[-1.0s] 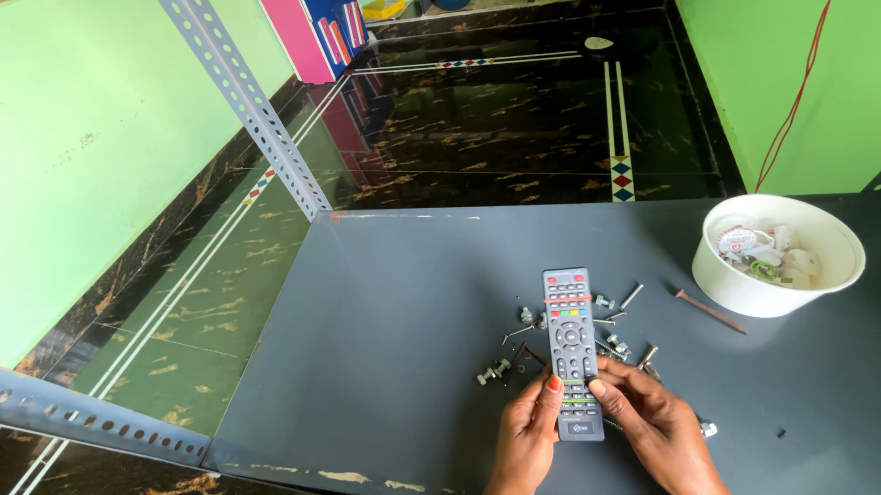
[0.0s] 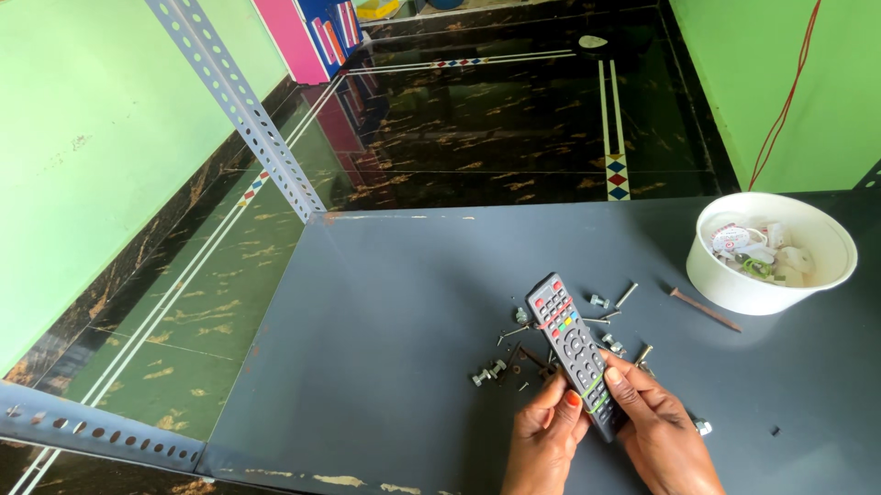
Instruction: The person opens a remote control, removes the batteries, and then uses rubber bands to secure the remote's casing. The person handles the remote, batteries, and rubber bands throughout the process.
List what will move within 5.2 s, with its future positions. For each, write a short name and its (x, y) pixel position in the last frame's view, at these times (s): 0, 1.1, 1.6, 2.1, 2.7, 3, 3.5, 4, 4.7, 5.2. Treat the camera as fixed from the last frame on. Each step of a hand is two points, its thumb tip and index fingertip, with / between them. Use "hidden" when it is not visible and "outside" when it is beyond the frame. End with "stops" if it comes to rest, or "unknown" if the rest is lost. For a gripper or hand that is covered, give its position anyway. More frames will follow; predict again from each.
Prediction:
black remote control with rubber bands: (575, 355) (544, 354) (544, 356) (543, 358) (530, 363) (529, 362) (528, 360) (527, 361) (535, 357) (547, 359)
left hand: (574, 391)/(582, 355) (543, 378)/(550, 358) (541, 378)/(546, 357) (535, 373)/(551, 360) (516, 371)/(530, 355) (516, 370)/(530, 355) (514, 370)/(527, 353) (515, 370)/(526, 352) (515, 369)/(532, 348) (526, 370)/(537, 342)
right hand: (618, 375)/(592, 357) (552, 425)/(574, 359) (550, 422)/(570, 362) (552, 419)/(564, 358) (554, 431)/(550, 359) (547, 450)/(549, 358) (542, 449)/(548, 359) (542, 454)/(547, 359) (549, 439)/(554, 358) (586, 377)/(563, 363)

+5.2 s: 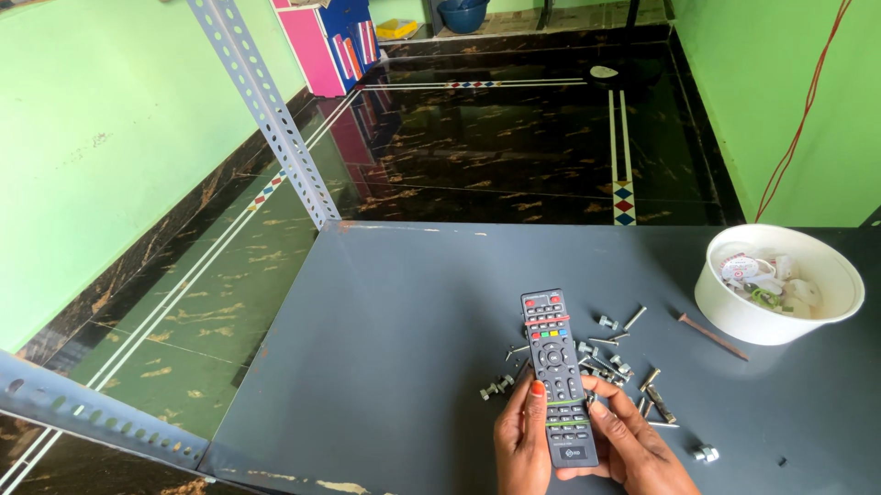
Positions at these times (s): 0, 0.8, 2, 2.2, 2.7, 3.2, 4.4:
black remote control with rubber bands: (557, 377) (564, 379) (537, 382) (524, 383) (511, 383) (378, 379) (378, 392)
left hand: (537, 386)/(549, 360) (542, 392)/(556, 368) (502, 387)/(545, 370) (505, 385)/(534, 357) (481, 376)/(530, 355) (389, 401)/(354, 373) (493, 399)/(499, 367)
right hand: (597, 398)/(572, 382) (609, 393)/(573, 388) (551, 485)/(554, 415) (551, 483)/(541, 420) (566, 473)/(554, 429) (692, 418)/(695, 387) (664, 453)/(660, 430)

